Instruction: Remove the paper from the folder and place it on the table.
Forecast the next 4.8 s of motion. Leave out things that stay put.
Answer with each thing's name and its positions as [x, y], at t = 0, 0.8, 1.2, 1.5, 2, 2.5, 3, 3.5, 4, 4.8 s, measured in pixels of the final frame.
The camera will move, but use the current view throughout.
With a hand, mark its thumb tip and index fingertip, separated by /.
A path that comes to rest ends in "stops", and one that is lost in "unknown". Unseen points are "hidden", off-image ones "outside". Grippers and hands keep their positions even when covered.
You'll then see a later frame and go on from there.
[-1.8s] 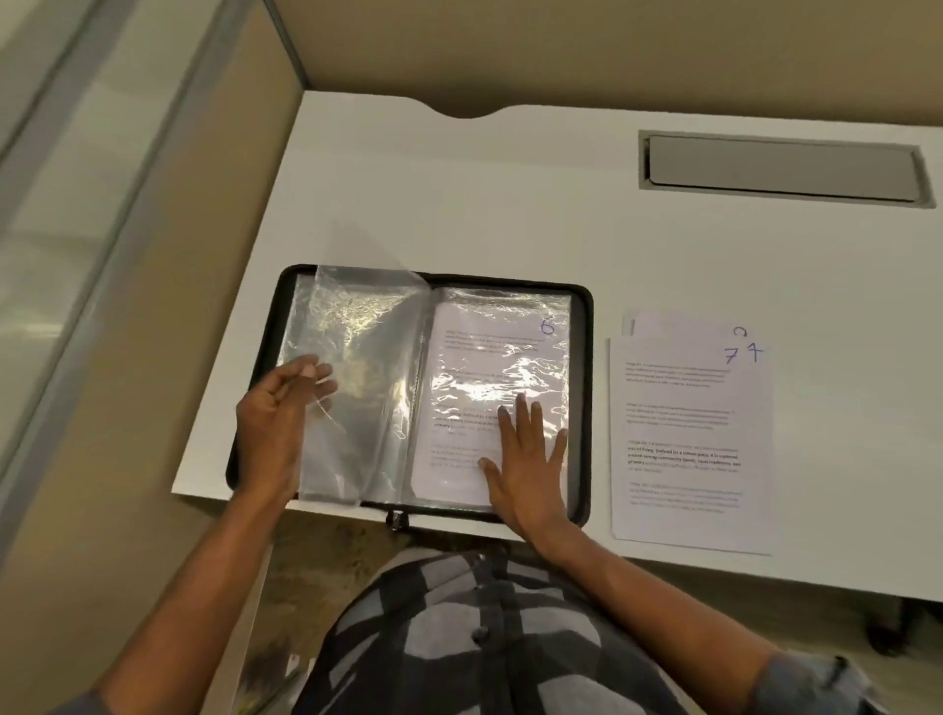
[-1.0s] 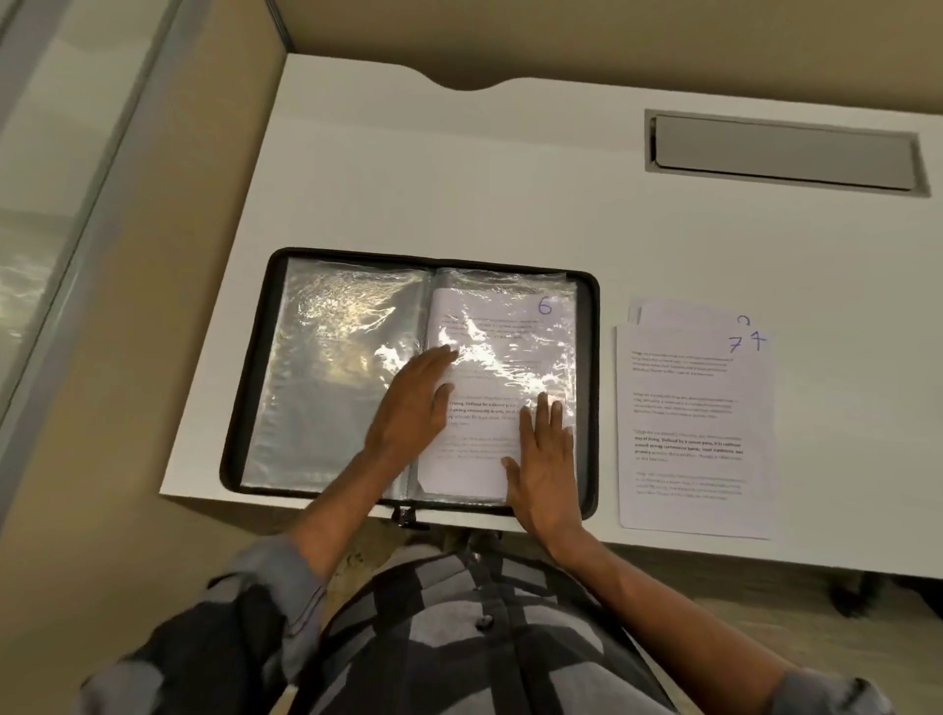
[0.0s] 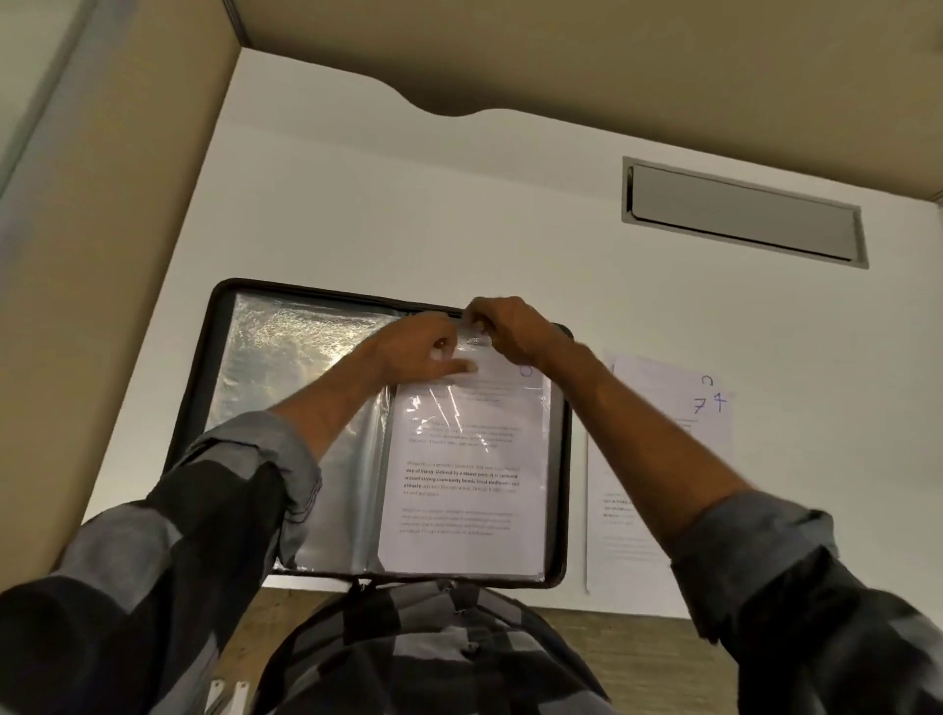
printed sheet numbered 6: [467, 457] [478, 352] [496, 271] [477, 244] [579, 183] [677, 459] [664, 493] [656, 493] stops
left hand: [470, 354]/[442, 356] [472, 256]/[474, 244] [451, 265]/[443, 245] [432, 239]/[419, 226] [506, 198]/[498, 186] [617, 445]/[611, 425] [624, 488]/[623, 440] [533, 519]/[504, 450] [516, 510]/[477, 442] [432, 483]/[400, 428]
right hand: [492, 329]/[478, 327] [514, 295]/[520, 281] [539, 221]/[548, 207] [538, 264]/[542, 255] [672, 217]/[672, 205] [751, 472]/[753, 455] [739, 500]/[745, 487] [571, 512]/[564, 482] [457, 521]/[463, 457] [469, 462]/[480, 412]

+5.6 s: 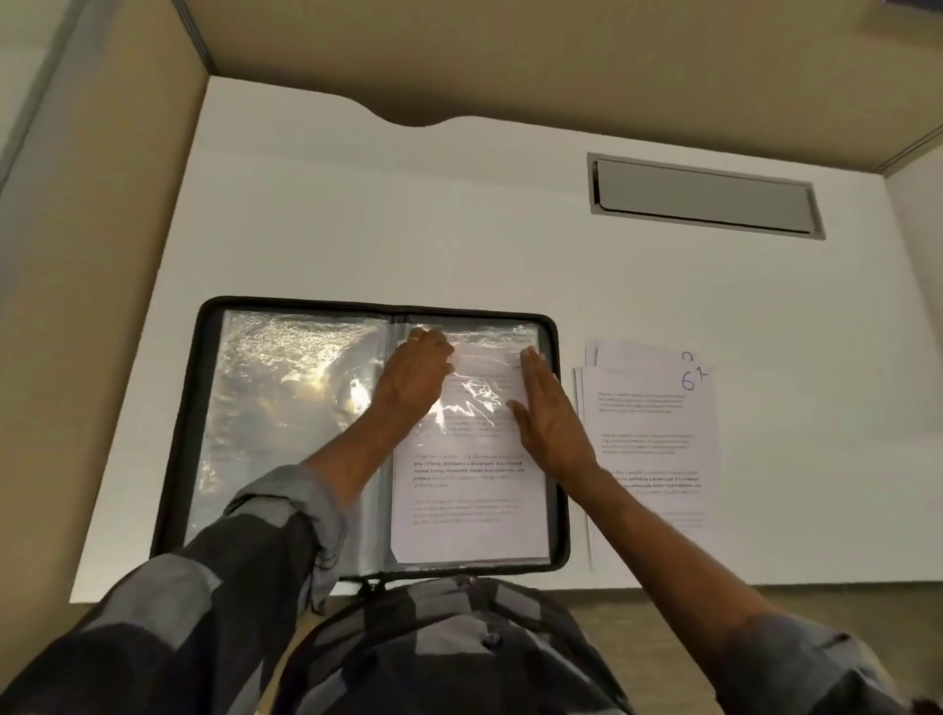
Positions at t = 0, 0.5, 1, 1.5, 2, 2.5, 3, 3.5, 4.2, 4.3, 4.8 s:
printed sheet numbered 3: [471, 450] [471, 450] [469, 434] [465, 279] [483, 177] [646, 281] [656, 464] [649, 468] stops
left hand: [444, 371]/[440, 360] [445, 364]/[434, 364] [451, 342]/[436, 312] [430, 261]/[421, 247] [435, 165]/[424, 155] [583, 261]/[567, 240] [614, 449]/[601, 412] [564, 494]/[541, 423] [492, 510]/[454, 439] [487, 528]/[428, 443] [402, 462]/[353, 403]
right hand: [511, 393]/[524, 349] [468, 338]/[462, 338] [473, 339]/[465, 329] [484, 199]/[488, 173] [547, 216]/[551, 203] [728, 313]/[729, 284] [725, 478]/[722, 453] [696, 472]/[703, 447] [441, 504]/[446, 434] [397, 522]/[395, 446] [417, 452]/[403, 406]

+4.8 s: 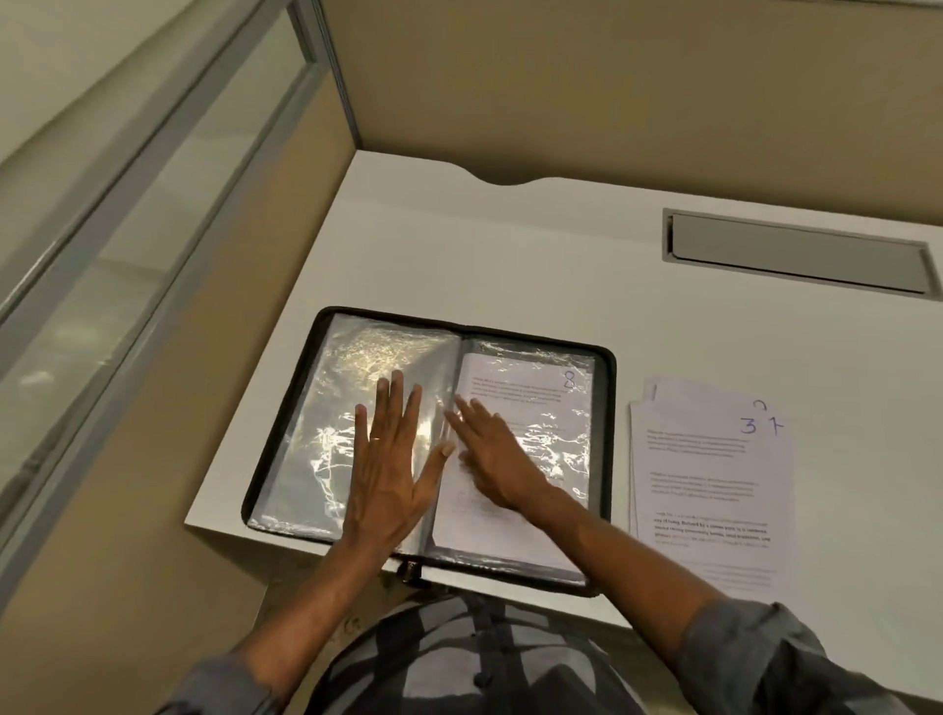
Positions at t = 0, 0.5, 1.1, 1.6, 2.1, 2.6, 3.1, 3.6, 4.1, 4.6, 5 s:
printed sheet numbered 8: [519, 460] [519, 460] [519, 460] [519, 460] [515, 452] [527, 333] [529, 271] [584, 213] [711, 477] [709, 515] [709, 515]
left hand: [448, 437]/[416, 382] [494, 377]/[500, 341] [490, 373]/[489, 370] [491, 372]/[491, 366] [504, 371]/[490, 362] [500, 294]/[482, 278] [500, 246]/[487, 239] [543, 219]/[534, 208] [641, 447]/[636, 425] [590, 506]/[563, 430] [555, 452]/[550, 413]
right hand: [466, 448]/[460, 406] [568, 390]/[580, 351] [527, 351]/[516, 349] [516, 366]/[510, 353] [514, 359]/[509, 353] [544, 248]/[542, 251] [573, 298]/[576, 290] [659, 253]/[659, 243] [793, 512]/[788, 490] [812, 553]/[815, 534] [609, 488]/[616, 461]

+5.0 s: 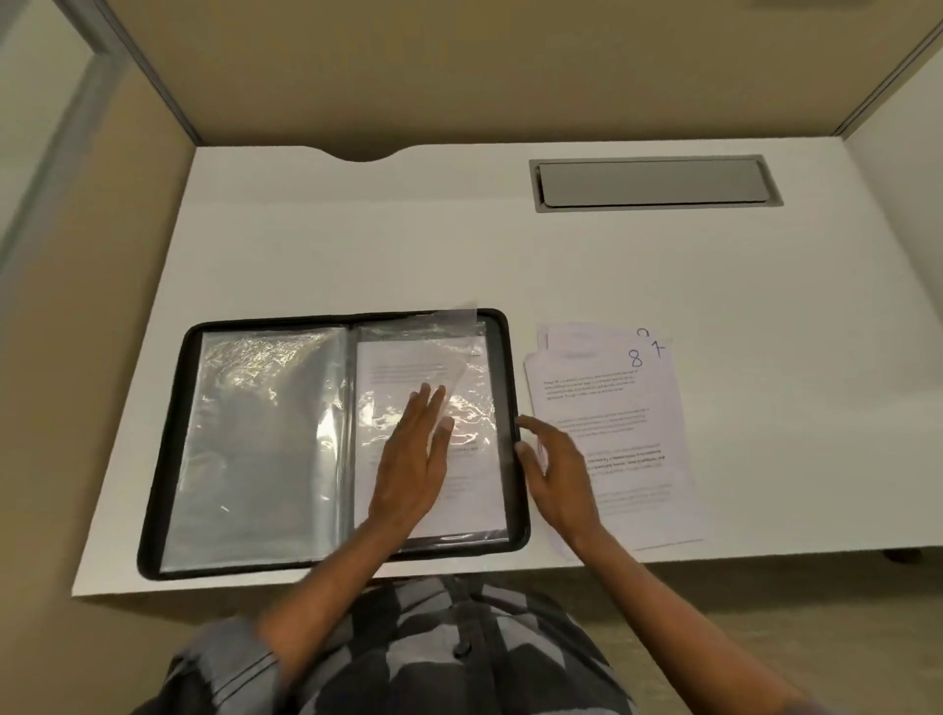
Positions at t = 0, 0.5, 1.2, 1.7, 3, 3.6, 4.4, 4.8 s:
printed sheet numbered 1: [430, 436] [430, 436] [430, 436] [430, 436] [424, 400] [408, 264] [494, 234] [590, 391]
left hand: [444, 423]/[435, 385] [213, 440]/[173, 411] [367, 386]/[360, 352] [401, 349]/[401, 350] [381, 304]/[374, 284] [364, 259]/[360, 254] [428, 243]/[425, 230] [524, 379]/[514, 362]
right hand: [506, 444]/[511, 417] [249, 520]/[245, 452] [454, 390]/[465, 354] [455, 327]/[443, 314] [420, 312]/[421, 302] [434, 236]/[471, 206] [565, 264]/[563, 249] [656, 407]/[656, 384]

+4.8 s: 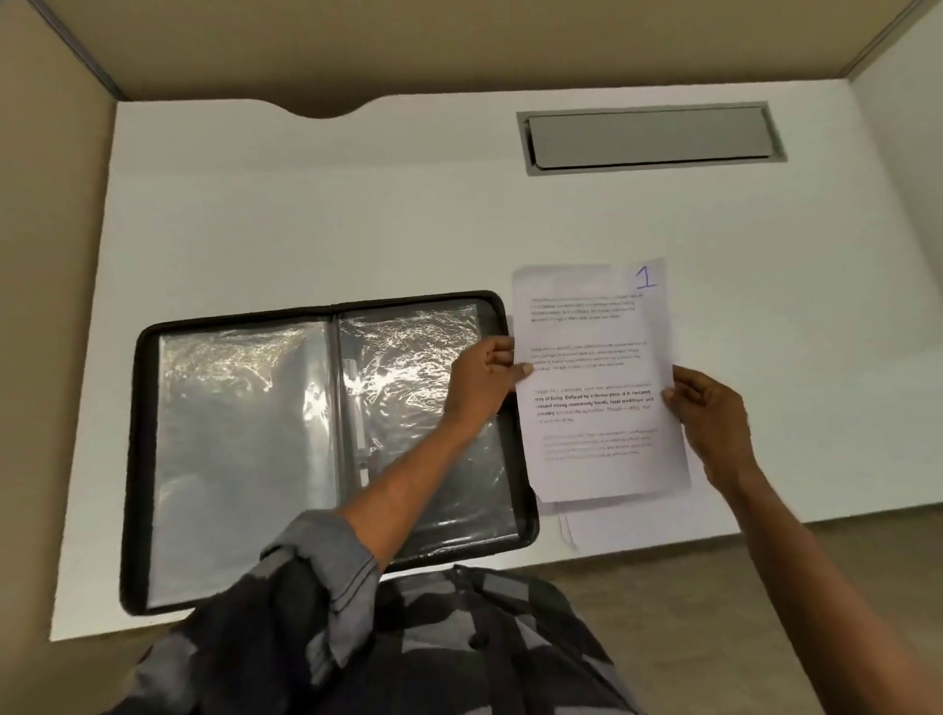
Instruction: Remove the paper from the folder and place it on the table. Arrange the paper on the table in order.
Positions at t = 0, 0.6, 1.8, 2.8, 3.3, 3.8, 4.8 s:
black folder with clear plastic sleeves: [333, 445] [333, 445] [336, 444] [320, 462] [291, 481] [329, 446] [303, 459]
printed sheet numbered 1: [598, 380] [611, 430] stops
left hand: [531, 376]/[519, 355] [558, 425]/[548, 375] [230, 536]/[176, 505] [182, 516]/[189, 503] [366, 532]/[384, 506] [377, 534]/[340, 472] [356, 551]/[319, 482]
right hand: [668, 397]/[668, 372] [662, 422]/[675, 394] [428, 499]/[452, 430] [215, 527]/[243, 505] [399, 455]/[423, 416] [467, 524]/[473, 460] [460, 539]/[456, 473]

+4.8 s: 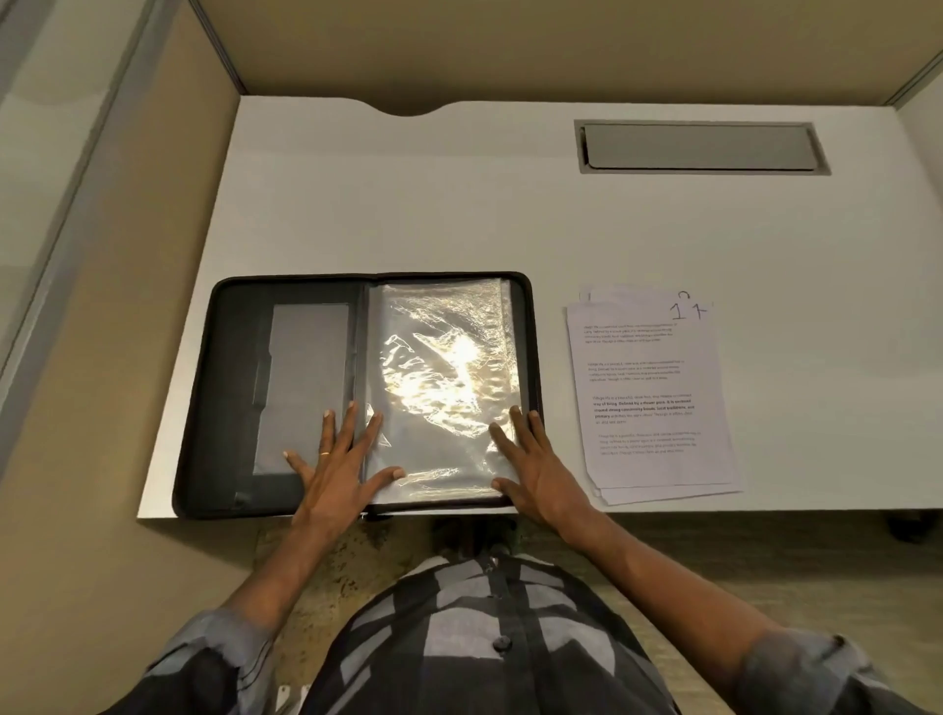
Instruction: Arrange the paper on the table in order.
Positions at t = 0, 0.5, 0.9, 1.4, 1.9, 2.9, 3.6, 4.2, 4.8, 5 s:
printed sheet numbered 1: [651, 395] [651, 395] [651, 395] [658, 403] [681, 392] [513, 279] [307, 181] [291, 181] stops
left hand: [402, 471]/[375, 411] [417, 449]/[380, 391] [588, 420]/[569, 369] [607, 397]/[581, 364] [622, 390]/[588, 361] [459, 303]/[452, 291] [264, 192]/[253, 180] [287, 205]/[270, 185] [398, 240]/[381, 210] [503, 322]/[485, 282]
right hand: [495, 477]/[496, 416] [507, 457]/[511, 412] [653, 425]/[686, 383] [700, 418]/[722, 383] [745, 387]/[746, 381] [581, 276]/[577, 267] [356, 184]/[367, 166] [299, 206]/[314, 175] [436, 247]/[450, 224] [554, 328]/[569, 306]

